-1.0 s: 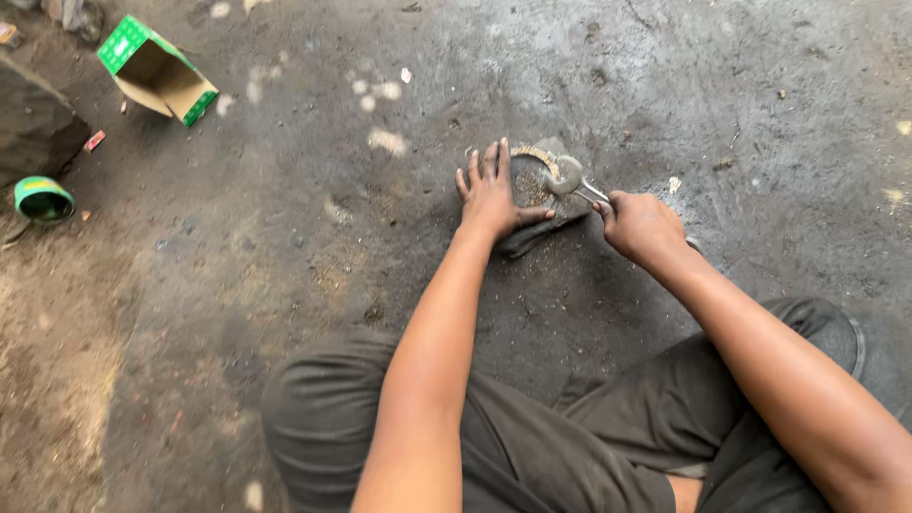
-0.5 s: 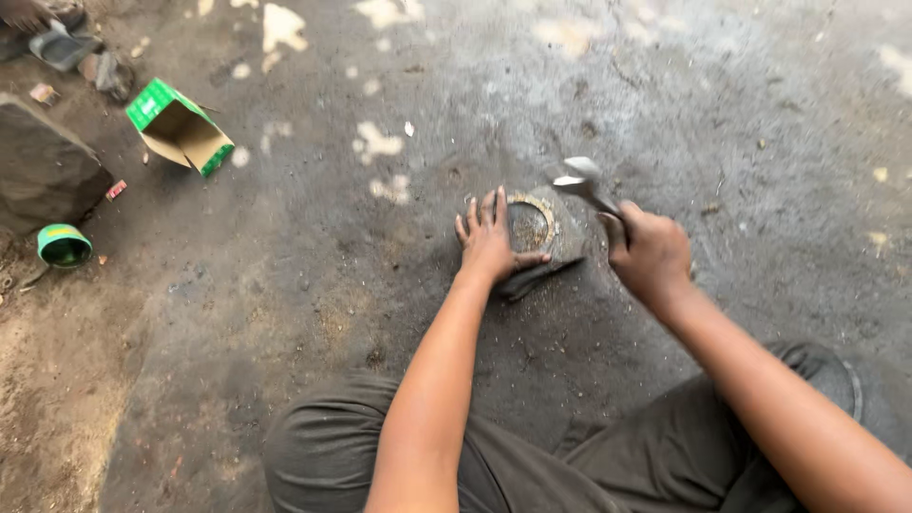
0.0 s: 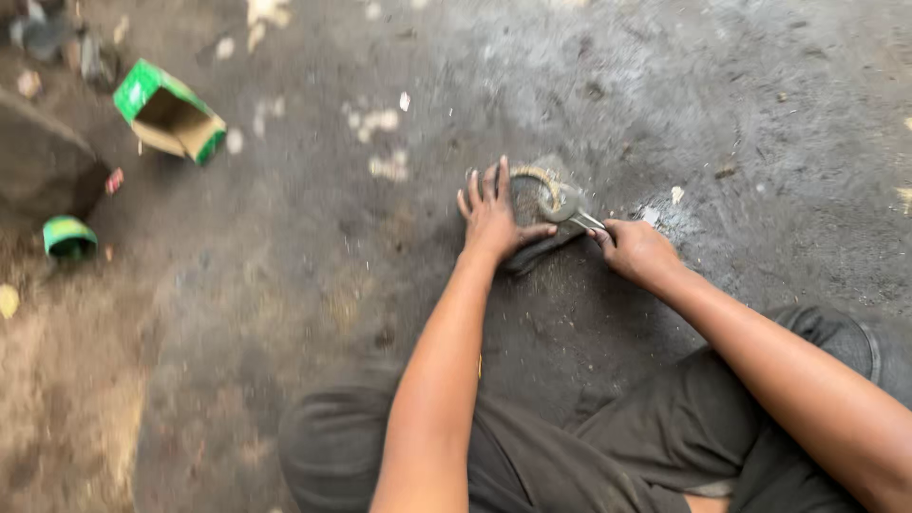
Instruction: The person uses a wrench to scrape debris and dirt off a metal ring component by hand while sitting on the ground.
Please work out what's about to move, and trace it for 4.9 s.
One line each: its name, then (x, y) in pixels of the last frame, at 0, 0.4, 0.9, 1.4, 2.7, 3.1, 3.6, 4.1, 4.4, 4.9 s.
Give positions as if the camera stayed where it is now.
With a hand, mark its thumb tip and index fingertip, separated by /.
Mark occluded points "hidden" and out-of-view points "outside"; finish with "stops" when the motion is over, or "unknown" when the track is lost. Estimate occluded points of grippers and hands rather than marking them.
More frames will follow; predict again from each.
steel open-end wrench: (604, 232) (613, 208) (631, 211) (617, 205) (613, 229) (621, 186) (604, 237) (614, 240) (617, 233) (692, 211)
right hand: (592, 229)/(599, 229) (602, 210)/(610, 221) (629, 211)/(626, 208) (604, 211)/(618, 211) (598, 216)/(600, 227) (608, 203)/(617, 214) (582, 229)/(599, 243) (589, 226)/(605, 239) (598, 227)/(608, 237) (677, 200)/(687, 226)

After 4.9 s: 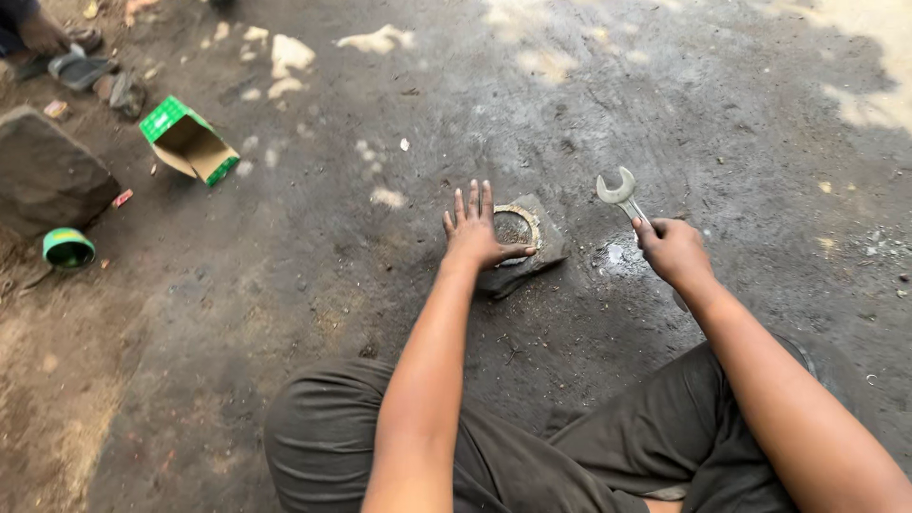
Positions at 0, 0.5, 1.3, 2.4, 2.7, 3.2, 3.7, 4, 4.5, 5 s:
steel open-end wrench: (647, 231) (589, 239) (609, 203) (595, 244) (600, 244) (604, 226) (642, 208) (666, 256) (652, 284) (624, 268)
notched metal ring: (510, 234) (519, 230) (528, 226) (527, 233) (529, 233) (529, 240) (531, 237) (535, 267) (523, 263) (530, 251)
left hand: (531, 256)/(481, 182) (518, 269)/(509, 188) (522, 266)/(513, 194) (518, 271)/(515, 199) (519, 270)/(515, 198) (516, 275)/(514, 203) (521, 274)/(512, 206) (528, 300)/(508, 245) (553, 275)/(551, 224) (560, 265)/(535, 212)
right hand: (635, 220)/(644, 244) (576, 240)/(585, 244) (590, 218)/(604, 224) (580, 242)/(590, 245) (587, 242)/(584, 243) (582, 240)/(590, 242) (624, 203)/(634, 222) (650, 248)/(664, 275) (633, 278)/(653, 292) (607, 264)/(620, 270)

